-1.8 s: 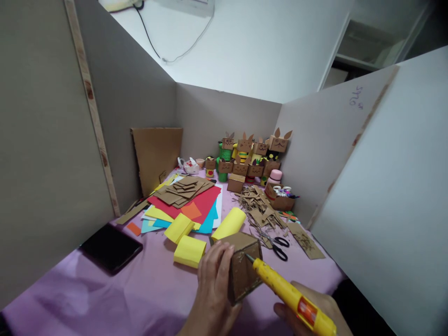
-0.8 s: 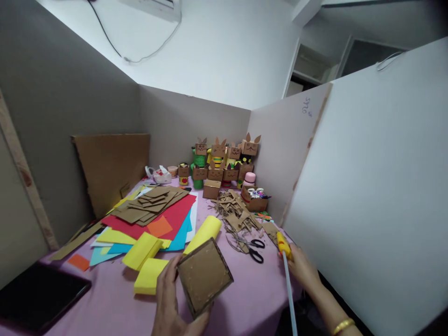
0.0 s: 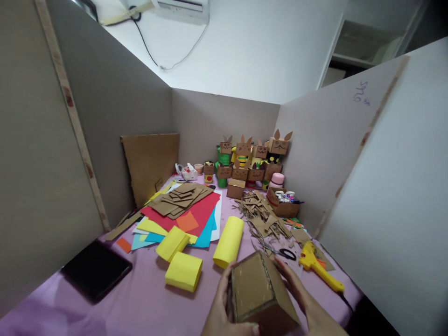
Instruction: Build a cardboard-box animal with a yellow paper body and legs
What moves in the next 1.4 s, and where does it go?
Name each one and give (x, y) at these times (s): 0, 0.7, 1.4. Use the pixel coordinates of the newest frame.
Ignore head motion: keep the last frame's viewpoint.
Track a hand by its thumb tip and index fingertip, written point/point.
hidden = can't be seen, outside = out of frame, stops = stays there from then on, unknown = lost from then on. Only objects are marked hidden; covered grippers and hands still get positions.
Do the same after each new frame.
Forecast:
cardboard box animal head: (260, 294) (283, 297) (284, 301)
left hand: (252, 326)/(235, 260) (223, 270)/(221, 263) (204, 289)/(197, 277)
right hand: (284, 327)/(274, 257) (307, 325)/(297, 264) (304, 326)/(302, 267)

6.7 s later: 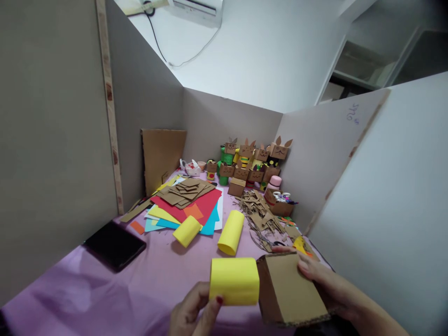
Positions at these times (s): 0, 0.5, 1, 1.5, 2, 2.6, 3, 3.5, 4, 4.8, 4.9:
cardboard box animal head: (290, 289) (295, 293) (310, 302) (308, 300) (301, 301) (299, 301) (301, 301) (301, 301) (297, 302) (293, 304) (293, 304)
short wide yellow paper tube: hidden hidden (239, 306) (240, 299) (240, 305) (236, 295) (237, 300) (237, 301) (235, 303) (232, 305) (232, 305)
right hand: (295, 261)/(275, 251) (325, 333)/(295, 243) (326, 274)/(312, 247) (326, 278)/(314, 252) (345, 329)/(328, 267) (328, 318)/(322, 267) (331, 309)/(325, 269) (330, 323)/(326, 269) (319, 301)/(317, 268) (321, 327)/(320, 275) (317, 332)/(321, 277)

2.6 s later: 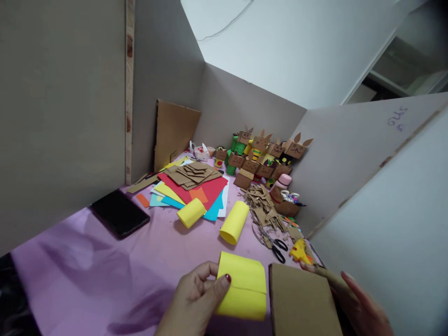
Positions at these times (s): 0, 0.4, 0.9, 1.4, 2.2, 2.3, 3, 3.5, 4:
short wide yellow paper tube: (242, 286) (244, 291) (244, 293) (243, 294) (238, 295) (238, 295) (241, 289) (243, 300) (247, 295)
left hand: (236, 275)/(233, 281) (233, 275)/(235, 282) (231, 273)/(237, 280) (238, 280)/(250, 271) (258, 298)/(251, 278) (258, 297)/(250, 278) (240, 275)/(246, 264) (238, 278)/(250, 270) (244, 274)/(248, 266)
right hand: (333, 325)/(336, 275) (336, 317)/(337, 277) (331, 330)/(338, 277) (323, 306)/(330, 275) (323, 332)/(333, 283) outside/(335, 284) (326, 298)/(331, 270) (326, 287)/(319, 272) (313, 331)/(314, 259)

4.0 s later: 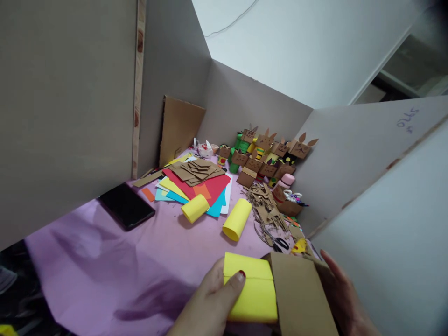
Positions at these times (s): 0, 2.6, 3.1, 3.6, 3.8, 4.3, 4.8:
cardboard box animal head: (300, 295) (302, 283) (300, 284) (293, 283) (289, 273) (268, 253) (260, 251)
short wide yellow paper tube: (250, 287) hidden hidden (250, 277) (245, 263) (241, 262) (237, 265)
right hand: (313, 325)/(316, 257) (335, 332)/(334, 275) (326, 320)/(336, 273) (309, 314)/(321, 261) (307, 296)/(310, 244) (273, 277)/(261, 219) (260, 277)/(248, 213)

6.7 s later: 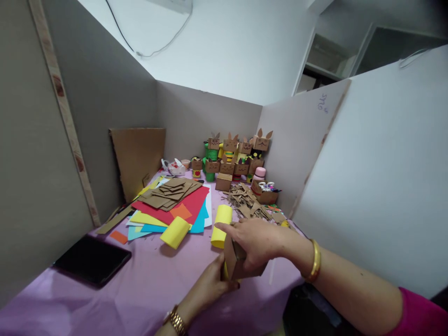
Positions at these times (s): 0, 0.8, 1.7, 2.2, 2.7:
cardboard box animal head: (242, 257) (249, 250) (246, 250) (243, 253) (244, 255)
short wide yellow paper tube: (226, 272) hidden (241, 280) hidden hidden
left hand: (235, 290)/(240, 253) (246, 272)/(227, 230) (246, 273)/(222, 229) (247, 274)/(244, 253) (246, 272)/(249, 251)
right hand: (243, 271)/(216, 227) (247, 247)/(240, 190) (246, 277)/(261, 224) (243, 278)/(259, 226) (243, 279)/(260, 226)

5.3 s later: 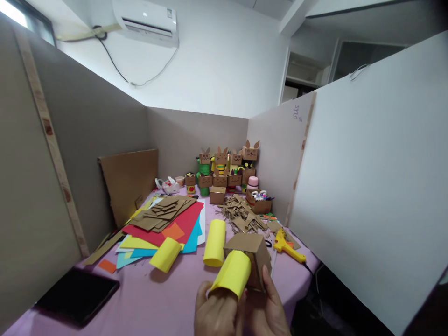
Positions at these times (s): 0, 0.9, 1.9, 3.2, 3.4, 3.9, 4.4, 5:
cardboard box animal head: (251, 260) (250, 263) (271, 249) (241, 270) stops
short wide yellow paper tube: (232, 275) (232, 284) (245, 271) (229, 305) (230, 306) (230, 302) (230, 298) (230, 298)
left hand: (235, 293)/(237, 312) (242, 301)/(251, 291) (214, 310)/(221, 290) (243, 309)/(246, 262) (244, 306)/(245, 259) (239, 311)/(243, 269) unknown
right hand: (260, 266)/(245, 260) (263, 272)/(244, 266) (279, 263)/(273, 247) (236, 290)/(267, 251) (235, 290)/(267, 251) (235, 290)/(266, 251) (251, 298)/(273, 254) (251, 298)/(274, 259)

